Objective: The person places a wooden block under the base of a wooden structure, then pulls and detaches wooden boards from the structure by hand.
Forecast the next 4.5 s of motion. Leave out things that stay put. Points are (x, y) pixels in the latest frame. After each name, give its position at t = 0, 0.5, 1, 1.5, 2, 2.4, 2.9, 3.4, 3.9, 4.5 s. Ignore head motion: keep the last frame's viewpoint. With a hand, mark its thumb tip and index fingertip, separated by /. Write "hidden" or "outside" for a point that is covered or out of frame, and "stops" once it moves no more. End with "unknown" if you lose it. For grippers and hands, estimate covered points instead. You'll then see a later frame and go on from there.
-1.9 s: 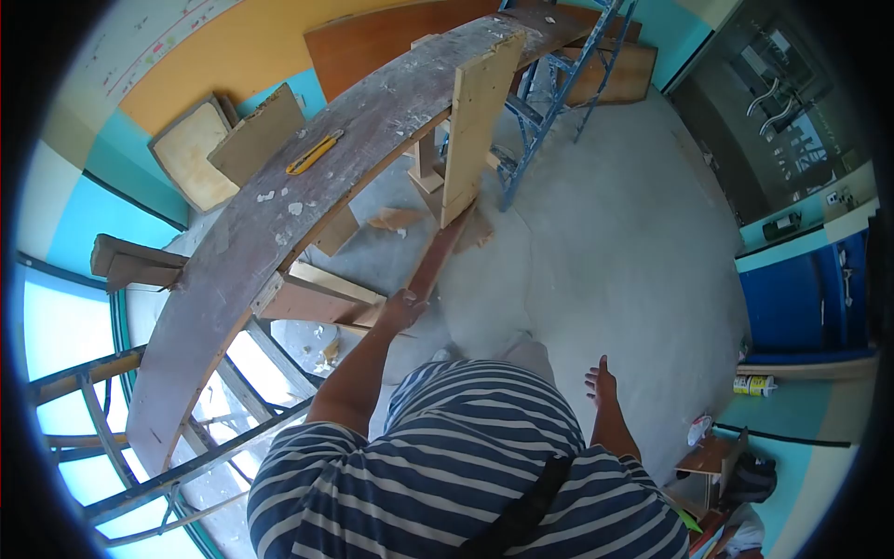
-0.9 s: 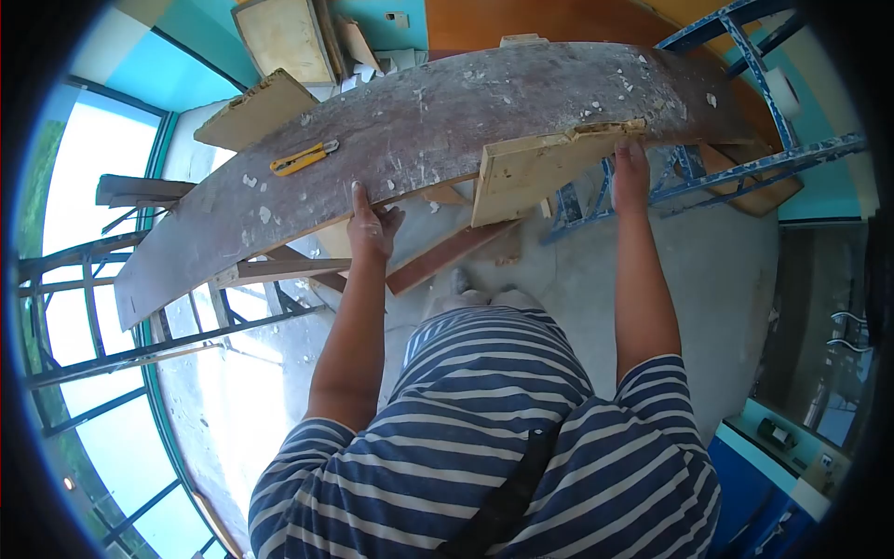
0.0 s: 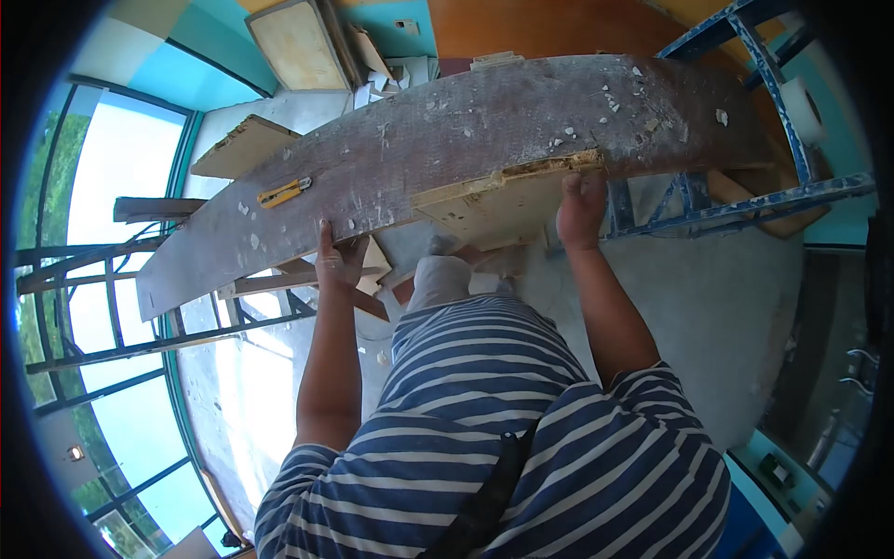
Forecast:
right hand: (567, 173)/(580, 150) (571, 179)/(577, 151) (571, 177)/(579, 149) (588, 176)/(583, 157) (610, 168)/(589, 151) (609, 170)/(591, 179) (612, 172)/(603, 150) (601, 177)/(600, 149) (603, 172)/(594, 150) (603, 173)/(593, 153)

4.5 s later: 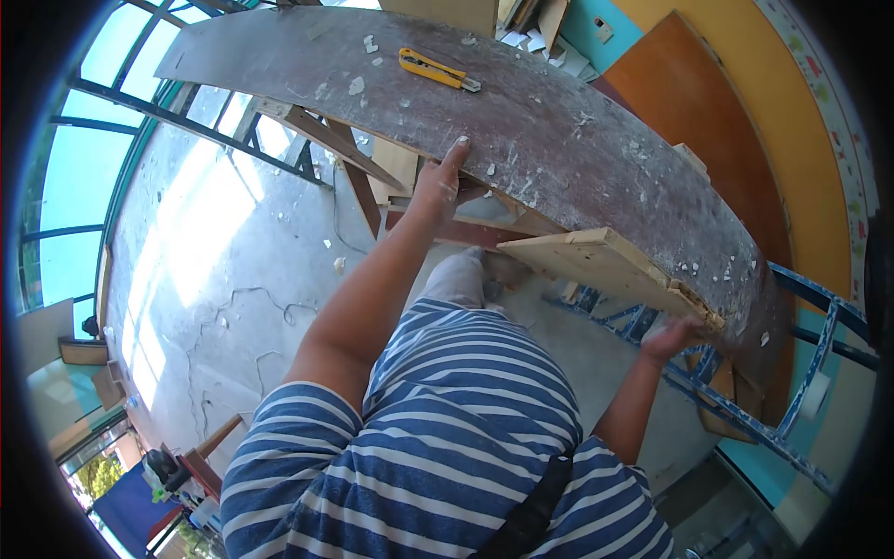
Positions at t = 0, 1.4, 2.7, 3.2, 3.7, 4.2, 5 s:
left hand: (467, 142)/(473, 154) (458, 149)/(461, 176) (464, 149)/(467, 168) (467, 150)/(471, 169) (465, 151)/(467, 175) stops
right hand: (697, 323)/(696, 298) (709, 325)/(703, 298) (706, 327)/(704, 304) (703, 325)/(704, 307) (704, 322)/(711, 306) (699, 321)/(713, 310) (754, 309)/(756, 289)

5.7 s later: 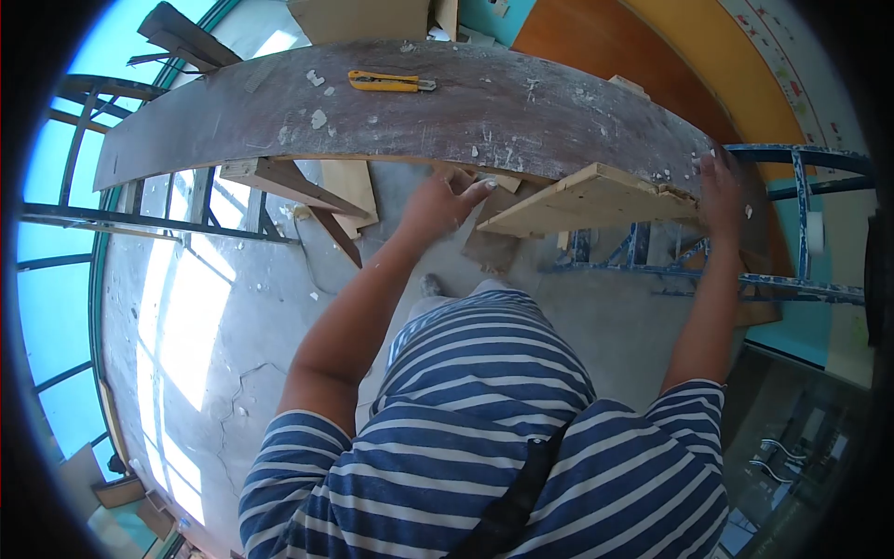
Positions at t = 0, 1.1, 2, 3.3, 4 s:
left hand: (492, 187)/(463, 186) (651, 178)/(628, 185) (648, 178)/(625, 182) (433, 294)/(411, 276) (409, 268)/(393, 243)
right hand: (703, 156)/(700, 164) (788, 282)/(793, 292) (780, 275)/(790, 288) (602, 264)/(622, 260) (566, 224)/(583, 218)

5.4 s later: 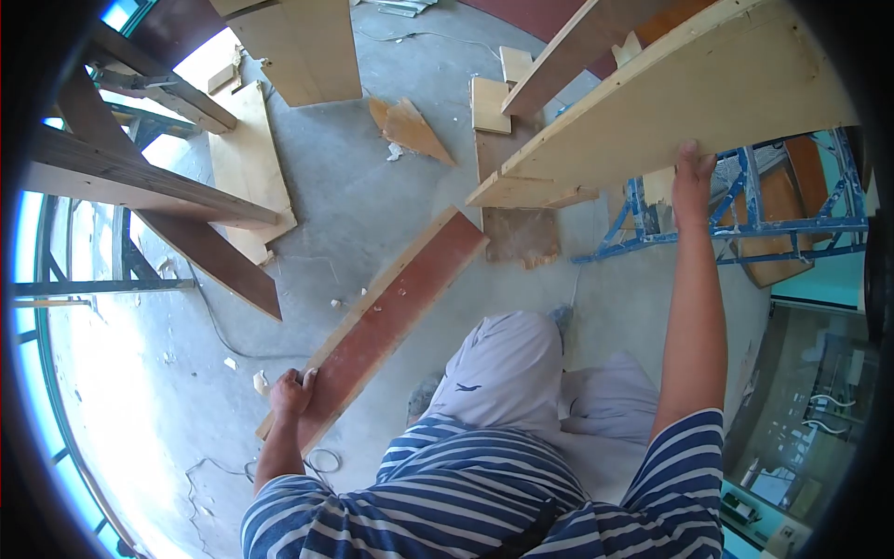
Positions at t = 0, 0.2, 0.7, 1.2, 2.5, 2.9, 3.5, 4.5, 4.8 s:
reddish-brown wooden plank: (380, 321) (404, 321) (426, 320) (431, 318) (386, 225) (391, 229) (405, 224) (397, 278) (388, 288)
left hand: (314, 372)/(299, 381) (342, 368)/(327, 376) (375, 373)/(363, 379) (382, 369)/(372, 377) (356, 256)/(343, 268) (363, 262)/(351, 273) (373, 256)/(360, 266) (353, 327)/(349, 338) (347, 343)/(342, 351)

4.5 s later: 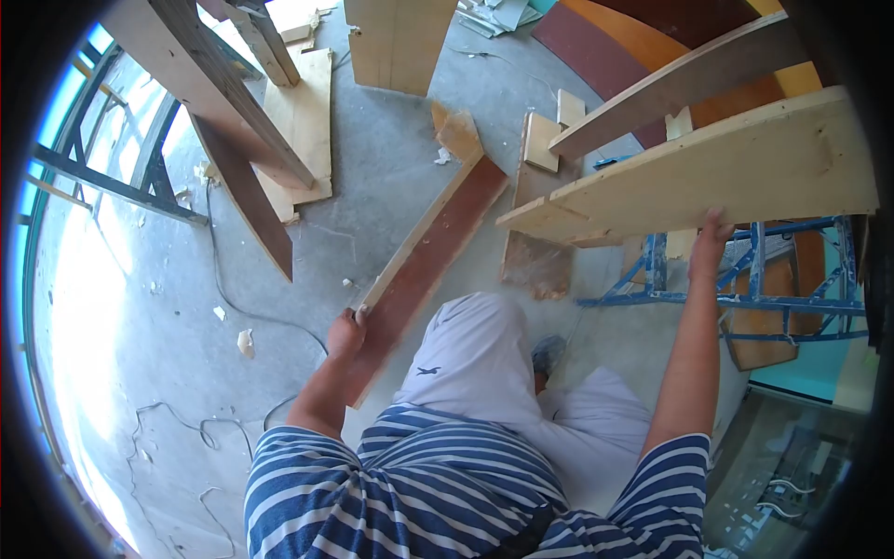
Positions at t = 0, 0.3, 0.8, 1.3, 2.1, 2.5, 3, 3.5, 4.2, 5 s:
reddish-brown wooden plank: (419, 273) (407, 280) (397, 299) (389, 304) (387, 320) (424, 320) (423, 320) (421, 320) (381, 341) (380, 292)
left hand: (363, 308)/(355, 319) (352, 323)/(343, 330) (333, 352)/(328, 358) (341, 375)/(322, 372) (327, 347)/(316, 359) (374, 328)/(362, 334) (377, 331)/(365, 337) (376, 333)/(364, 339) (324, 355)/(314, 364) (325, 334)/(320, 348)

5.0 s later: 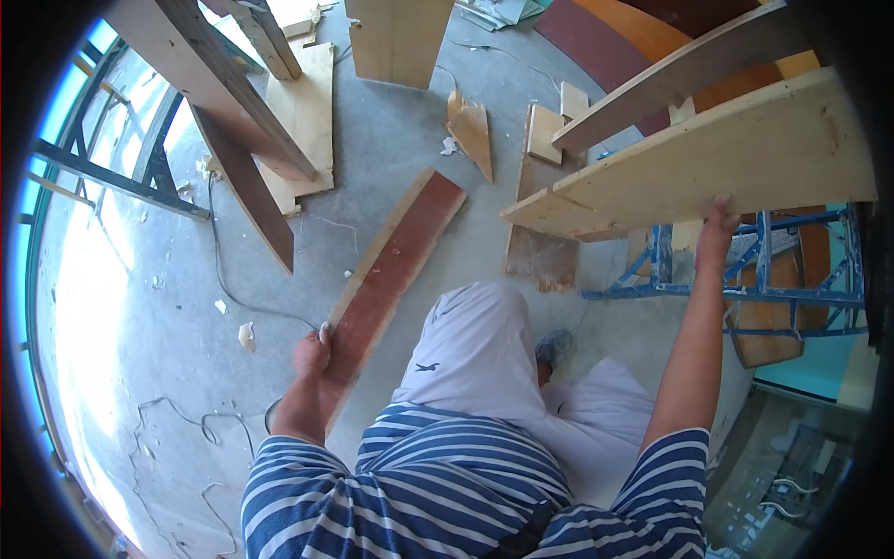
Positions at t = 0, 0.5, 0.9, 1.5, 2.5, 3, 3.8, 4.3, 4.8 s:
reddish-brown wooden plank: (381, 284) (394, 280) (397, 279) (398, 278) (405, 264) stops
left hand: (325, 326)/(321, 340) (346, 319)/(336, 333) (350, 322)/(341, 334) (349, 321)/(339, 333) (395, 288)/(377, 272) (419, 288)/(407, 269) (408, 300)/(386, 268) (386, 323)/(351, 297) (383, 322)/(352, 299)

